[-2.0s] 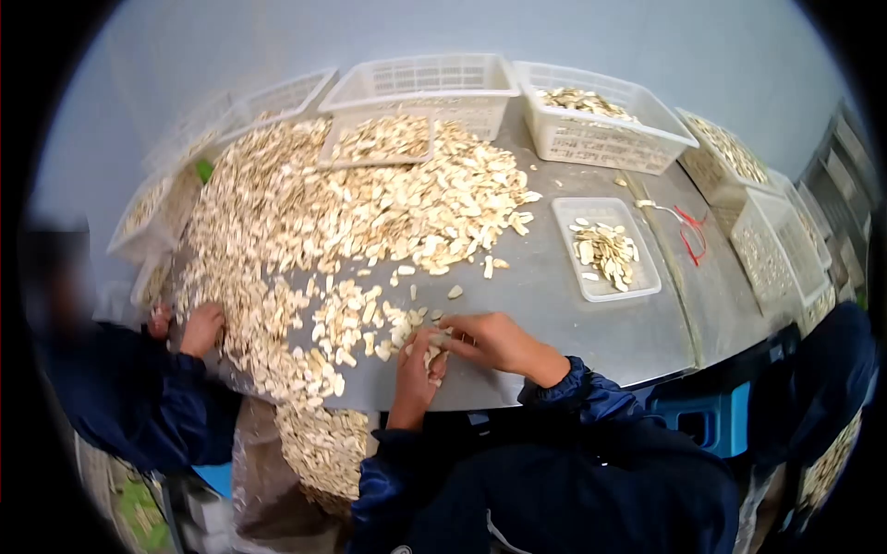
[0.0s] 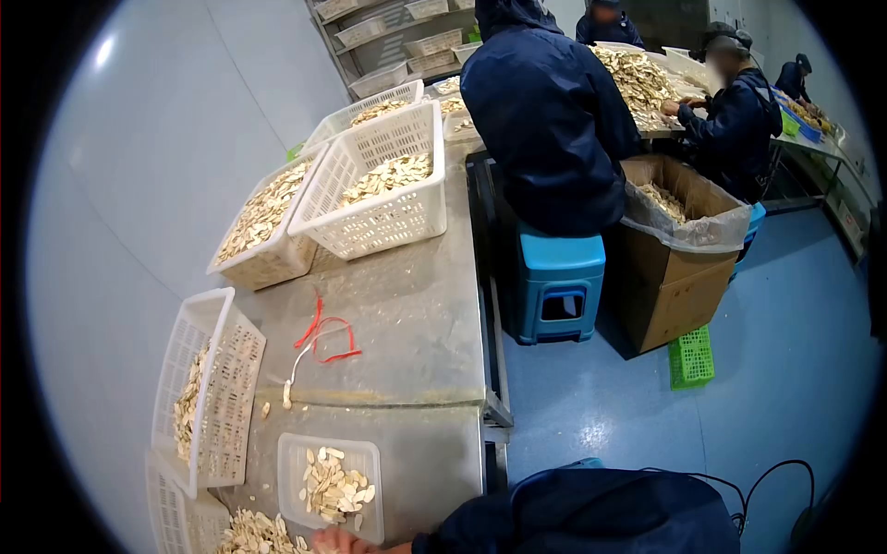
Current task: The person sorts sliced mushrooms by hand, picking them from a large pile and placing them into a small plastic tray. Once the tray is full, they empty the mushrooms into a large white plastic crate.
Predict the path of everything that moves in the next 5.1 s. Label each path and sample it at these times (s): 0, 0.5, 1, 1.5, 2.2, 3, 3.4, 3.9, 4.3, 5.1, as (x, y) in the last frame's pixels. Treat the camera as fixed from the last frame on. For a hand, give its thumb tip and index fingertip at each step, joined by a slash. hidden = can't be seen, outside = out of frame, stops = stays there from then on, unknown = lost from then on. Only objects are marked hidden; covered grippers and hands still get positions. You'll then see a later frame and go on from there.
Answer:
handful of mushroom slices: hidden (369, 538) (368, 532) (368, 534) (369, 533) (201, 542) (256, 509) hidden hidden hidden
left hand: (320, 545)/(332, 553) (344, 527)/(357, 540) (346, 514)/(355, 525) (344, 517)/(354, 525) (342, 519)/(356, 527) (180, 533)/(185, 528) (234, 499)/(240, 496) (222, 520)/(227, 510) unknown

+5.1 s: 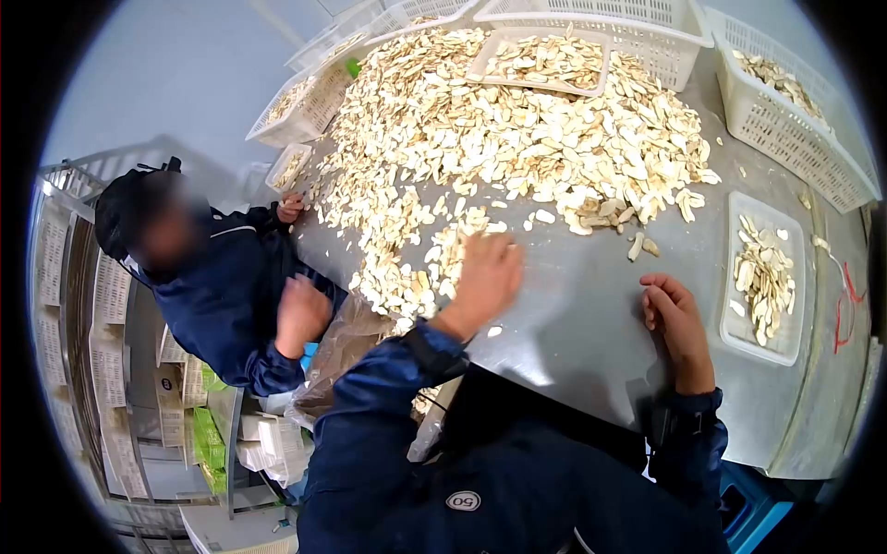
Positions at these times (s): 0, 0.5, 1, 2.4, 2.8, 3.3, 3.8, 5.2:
small heap of mushroom slices: hidden hidden hidden (546, 217) (597, 270) stops
left hand: (517, 269)/(520, 253) (496, 318)/(497, 305) (507, 235)/(505, 218) (519, 184)/(510, 163) (570, 270)/(575, 248) (572, 222)/(576, 212) (498, 101)/(497, 93) (519, 149)/(515, 140)

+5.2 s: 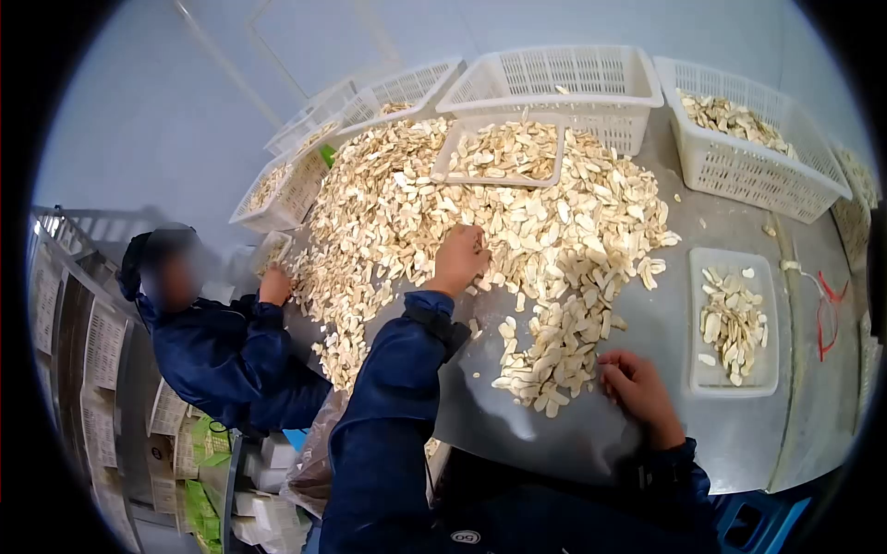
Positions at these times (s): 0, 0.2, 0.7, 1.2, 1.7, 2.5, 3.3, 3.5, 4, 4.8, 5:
long oval mushroom slice: hidden hidden hidden hidden hidden hidden hidden (498, 347) (459, 375) (423, 355) (423, 355)
left hand: (483, 246)/(479, 237) (477, 244)/(477, 236) (476, 278)/(476, 281) (494, 244)/(494, 233) (500, 261)/(501, 262) (560, 310)/(560, 309) (535, 363)/(532, 353) (497, 358)/(499, 347) (454, 382)/(459, 369) (461, 387)/(460, 379) (485, 398)/(487, 391)
right hand: (607, 370)/(599, 366) (608, 369)/(599, 365) (607, 370)/(599, 367) (605, 369)/(597, 366) (604, 371)/(597, 369) (612, 366)/(604, 360) (611, 367)/(603, 364) (609, 368)/(602, 365) (608, 368)/(600, 365) (607, 367)/(599, 365) (561, 387)/(556, 377)

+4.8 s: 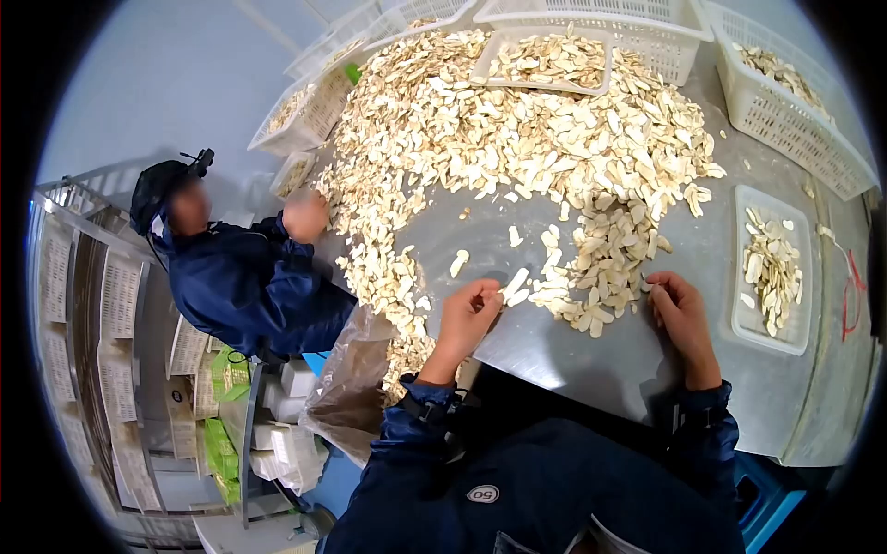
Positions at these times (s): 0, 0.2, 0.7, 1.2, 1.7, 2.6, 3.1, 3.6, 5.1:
left hand: (501, 297)/(500, 288) (528, 309)/(530, 301) (499, 326)/(502, 314) (489, 312)/(487, 302) (515, 297)/(516, 287) (536, 275)/(536, 267) (529, 274)/(524, 265) (511, 243)/(509, 230) (552, 250)/(555, 246)
right hand: (656, 286)/(647, 284) (612, 300)/(605, 289) (636, 122)/(624, 129) (563, 275)/(553, 273) (585, 278)/(575, 276) (588, 269)/(571, 268) (581, 280)/(568, 275) (588, 275)/(576, 272) (600, 264)/(580, 263)

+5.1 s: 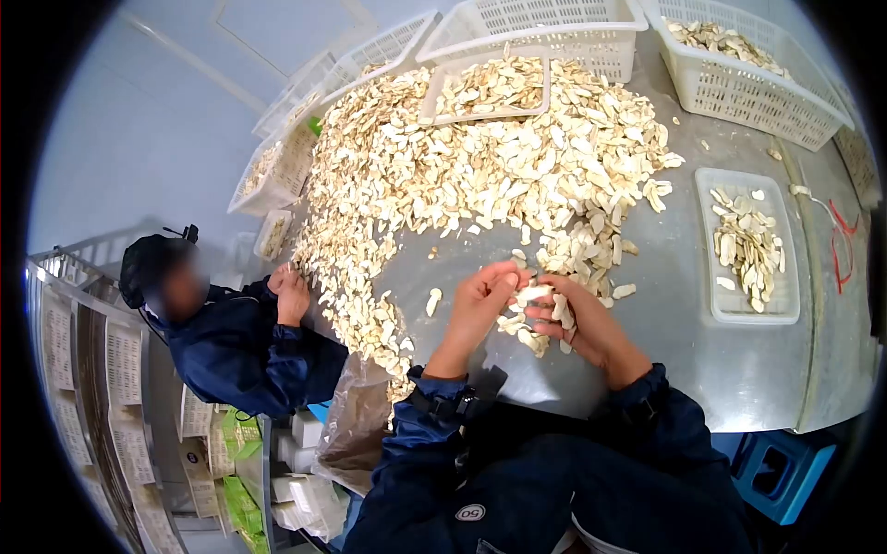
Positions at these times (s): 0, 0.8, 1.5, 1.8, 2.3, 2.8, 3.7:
pale mushroom slice: hidden hidden hidden hidden hidden (505, 296) (534, 293)
left hand: (511, 277)/(515, 272) (519, 280)/(522, 277) (519, 280)/(523, 268) (516, 285)/(514, 275) (509, 304)/(510, 292) (507, 295)/(509, 286) (534, 299)/(534, 303)
right hand: (559, 283)/(541, 285) (555, 284)/(542, 285) (554, 292)/(544, 290) (551, 294)/(542, 292) (550, 288)/(548, 292) (548, 293)/(547, 291) (546, 300)/(548, 294)

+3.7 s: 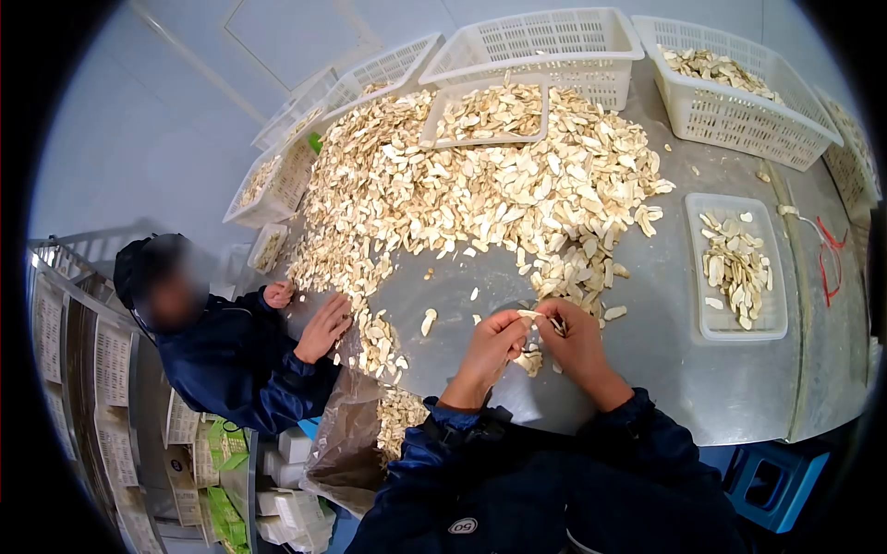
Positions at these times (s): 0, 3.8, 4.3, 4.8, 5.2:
small bunch of mushroom slices: (557, 325) hidden hidden hidden (564, 301)

